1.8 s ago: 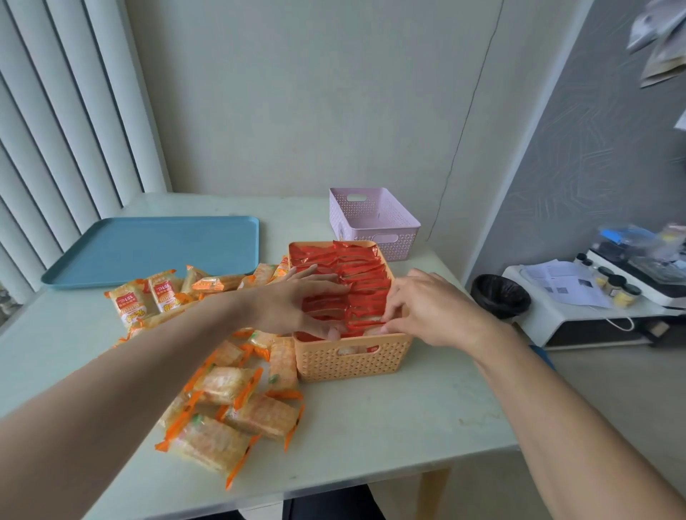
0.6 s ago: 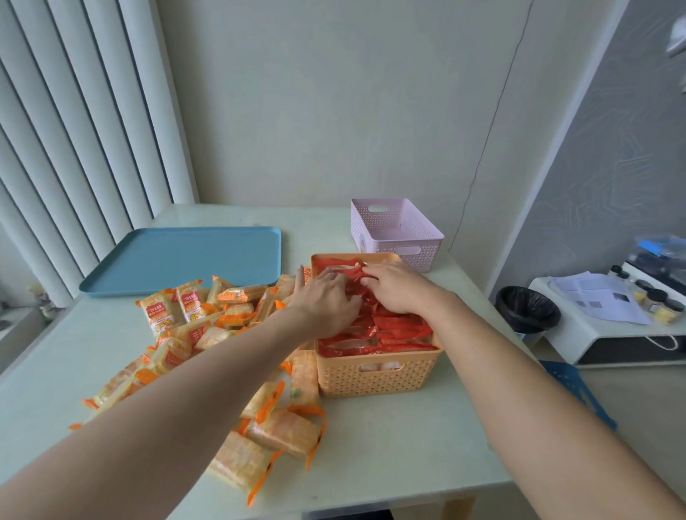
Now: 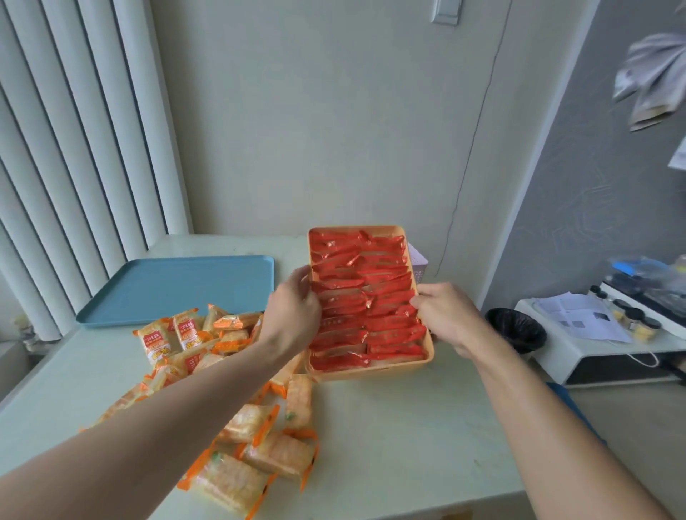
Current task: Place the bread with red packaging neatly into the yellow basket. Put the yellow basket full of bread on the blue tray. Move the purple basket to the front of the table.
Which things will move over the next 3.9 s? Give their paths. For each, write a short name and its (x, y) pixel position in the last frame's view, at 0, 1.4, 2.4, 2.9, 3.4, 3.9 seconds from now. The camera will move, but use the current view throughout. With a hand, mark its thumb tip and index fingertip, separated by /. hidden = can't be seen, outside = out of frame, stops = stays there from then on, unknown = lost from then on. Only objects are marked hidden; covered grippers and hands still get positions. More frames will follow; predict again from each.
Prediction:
yellow basket of red bread packets: (364, 302) (132, 270) (137, 275) stops
purple plastic basket: (417, 262) (417, 262) (387, 269) (388, 325) (380, 321) (380, 321)
left hand: (308, 290)/(324, 268) (86, 270)/(96, 284) (264, 262)/(258, 240) (356, 324)/(366, 313) (276, 301)/(278, 292) (186, 504)/(188, 369)
right hand: (414, 303)/(407, 312) (178, 261)/(170, 270) (375, 286)/(377, 279) (461, 321)/(452, 327) (389, 331)/(369, 300) (223, 499)/(185, 365)

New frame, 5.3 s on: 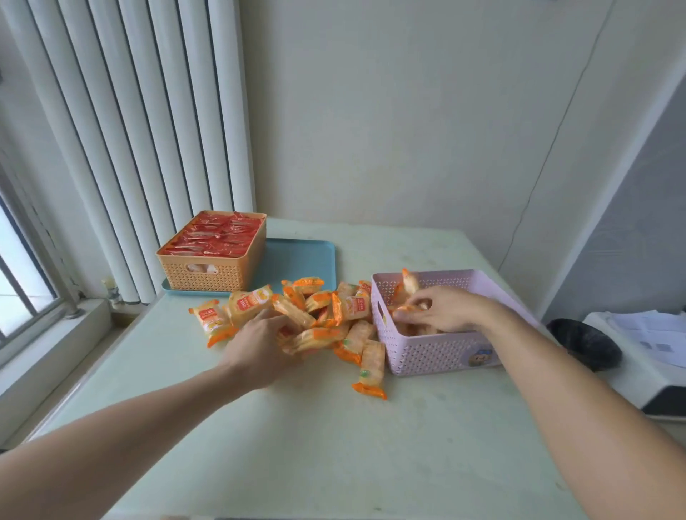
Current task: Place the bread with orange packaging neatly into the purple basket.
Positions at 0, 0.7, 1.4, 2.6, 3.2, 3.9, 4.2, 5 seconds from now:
handful of orange bread packets: hidden (304, 306) (299, 309) (405, 305) (419, 302) (419, 302) (419, 302) hidden
handful of orange bread packets: (295, 325) (270, 337) (270, 335) (346, 304) (282, 342) (240, 342) (280, 267) (440, 303)
left hand: (311, 356)/(300, 333) (286, 346)/(274, 298) (295, 350)/(277, 291) (346, 326)/(359, 299) (294, 366)/(290, 313) (248, 368)/(255, 314) (295, 284)/(283, 250) (447, 317)/(435, 279)
right hand: (391, 316)/(406, 318) (311, 357)/(295, 267) (293, 330)/(283, 286) (382, 308)/(381, 269) (364, 377)/(308, 306) (342, 353)/(320, 310) (344, 315)/(324, 309) (462, 283)/(457, 267)

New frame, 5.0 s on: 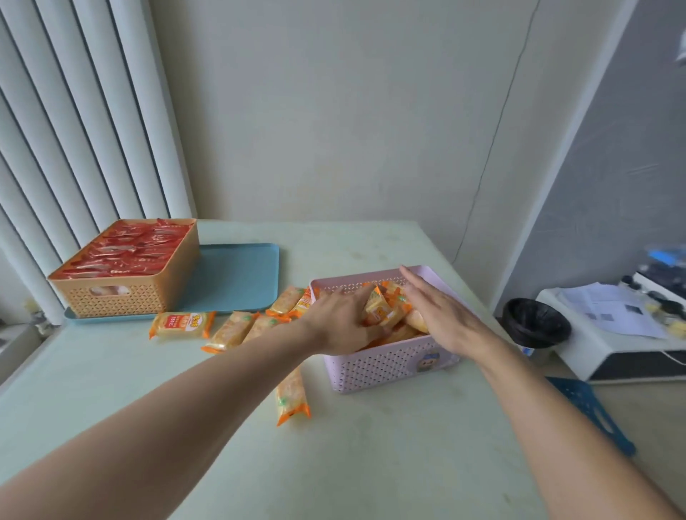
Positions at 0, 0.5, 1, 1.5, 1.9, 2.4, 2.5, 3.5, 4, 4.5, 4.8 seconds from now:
purple plastic basket: (388, 338) (388, 338) (388, 338) (388, 338) (388, 338) (386, 334) (386, 338) (347, 388) (338, 368) stops
handful of orange bread packets: (381, 309) (362, 316) (362, 316) (362, 316) (362, 316) (362, 316) (362, 316) hidden hidden hidden hidden
handful of orange bread packets: (244, 331) (244, 331) (244, 331) (240, 349) (215, 340) (309, 377) (311, 383) (362, 298) (317, 293) hidden hidden
handful of orange bread packets: (290, 302) (290, 302) (290, 310) (278, 319) (270, 283) (391, 294) (379, 286) hidden hidden hidden hidden
orange-wrapped bread packet: (290, 395) (290, 395) (290, 395) (290, 395) (290, 395) (290, 415) (287, 420) (370, 328) (335, 326) (310, 373) (310, 373)
orange-wrapped bread packet: hidden hidden hidden hidden hidden hidden hidden hidden hidden (314, 283) (294, 275)
left hand: (388, 324)/(377, 282) (350, 280)/(331, 240) (186, 345)/(194, 317) (269, 337)/(238, 308) (248, 349)/(234, 328) (305, 434)/(329, 370) (299, 440)/(329, 374) (384, 328)/(363, 310) (341, 336)/(346, 290) (319, 267)/(333, 293) (304, 248)/(311, 260)
right hand: (401, 286)/(399, 267) (379, 302)/(381, 266) (305, 325)/(288, 298) (288, 332)/(273, 307) (276, 279)/(254, 267) (360, 286)/(359, 291) (366, 276)/(360, 290) (386, 293)/(360, 285) (329, 279)/(326, 275) (318, 312)/(315, 312) (324, 292)/(322, 291)

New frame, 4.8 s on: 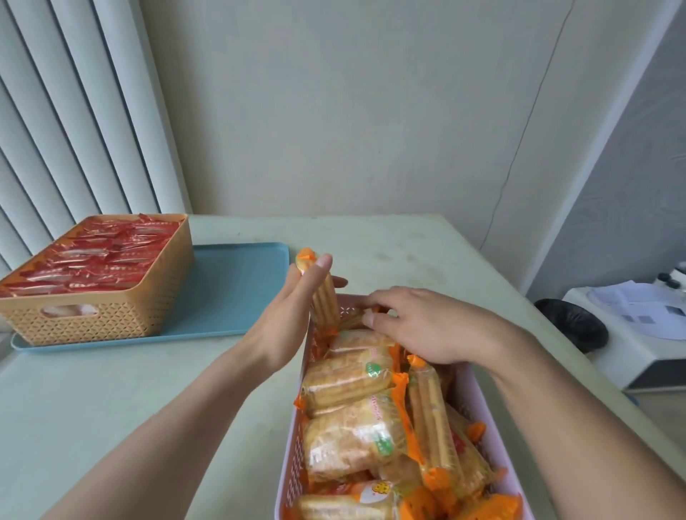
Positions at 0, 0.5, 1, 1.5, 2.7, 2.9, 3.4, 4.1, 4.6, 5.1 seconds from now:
orange-wrapped bread packet: (319, 289) (347, 304) (342, 319) (363, 317) (367, 318) (366, 315) (364, 330) (348, 327) (338, 330) (332, 333)
orange-wrapped bread packet: (347, 377) (347, 377) (347, 377) (347, 377) (347, 377) (347, 377) (347, 377) (342, 374) (422, 288) (414, 323)
left hand: (335, 254)/(340, 268) (372, 308)/(331, 308) (354, 309)/(355, 292) (345, 290)/(343, 286) (368, 305)/(370, 301) (371, 320)/(367, 297) (371, 328)/(371, 309) (354, 308)/(360, 292) (351, 318)/(361, 304) (351, 304)/(351, 282)
right hand: (360, 313)/(353, 308) (357, 334)/(364, 336) (354, 335)/(363, 334) (387, 319)/(382, 287) (392, 325)/(383, 344) (383, 326)/(386, 338) (390, 362)/(406, 369) (366, 379)/(354, 351) (428, 262)/(440, 285) (393, 304)/(415, 299)

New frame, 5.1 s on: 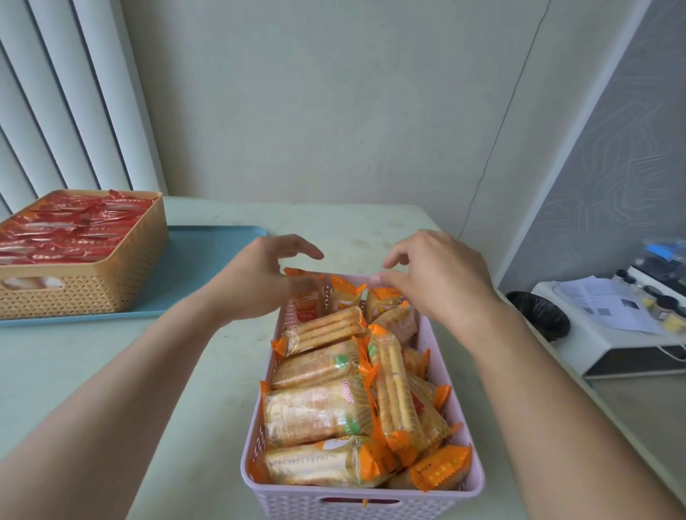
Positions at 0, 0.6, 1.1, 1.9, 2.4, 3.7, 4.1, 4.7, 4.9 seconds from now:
orange-wrapped bread packet: (322, 330) (345, 251) (304, 259) (303, 287) (300, 324) stops
orange-wrapped bread packet: hidden (318, 336) (318, 336) (323, 324) (354, 237) (338, 283) (332, 284) (328, 296) (338, 315)
orange-wrapped bread packet: hidden hidden hidden hidden hidden hidden hidden (349, 318) (370, 277)
left hand: (324, 281)/(325, 260) (332, 232)/(319, 237) (322, 246)/(311, 223) (314, 300)/(319, 281) (315, 212)/(323, 241) (347, 300)/(341, 257) (337, 301)/(328, 264) (340, 301)/(364, 287) (341, 265)/(353, 258)
right hand: (365, 281)/(386, 278) (353, 242)/(355, 268) (335, 289)/(343, 308) (327, 337)/(339, 337) (343, 258)/(341, 207) (336, 284)/(371, 261) (350, 339)/(358, 353) (346, 321)/(349, 300) (374, 284)/(370, 249)

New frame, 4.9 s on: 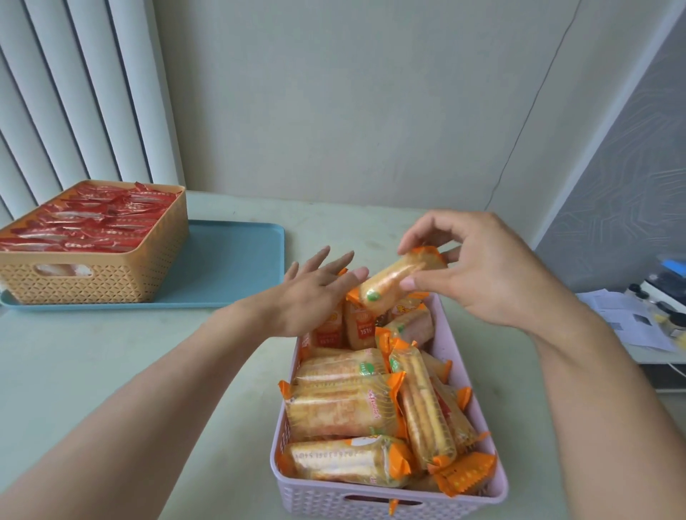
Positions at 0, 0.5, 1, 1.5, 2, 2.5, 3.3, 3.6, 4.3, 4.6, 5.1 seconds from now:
orange-wrapped bread packet: (397, 280) (385, 238) (373, 237) (375, 272) (363, 259) (331, 244) (334, 250) (328, 312) (330, 311) (333, 300) (340, 297)
orange-wrapped bread packet: (408, 327) (408, 327) (410, 322) (440, 265) (414, 273) (416, 286) (367, 302) (372, 313) (379, 304) (368, 291) (374, 304)
left hand: (365, 267)/(375, 260) (363, 241)/(368, 228) (365, 230)/(351, 214) (382, 263)/(376, 256) (393, 250)/(382, 238) (359, 219)/(343, 218) (369, 240)/(346, 229) (353, 322)/(346, 289) (338, 321)/(354, 281) (348, 335)/(369, 244) (349, 312)/(337, 293)
right hand: (399, 287)/(399, 253) (399, 280)/(416, 247) (406, 330)/(398, 297) (411, 293)/(437, 257) (394, 335)/(400, 268) (430, 287)/(409, 258) (361, 334)/(342, 279) (368, 314)/(371, 293) (383, 298)/(398, 284) (365, 281)/(385, 271) (388, 340)/(388, 348)

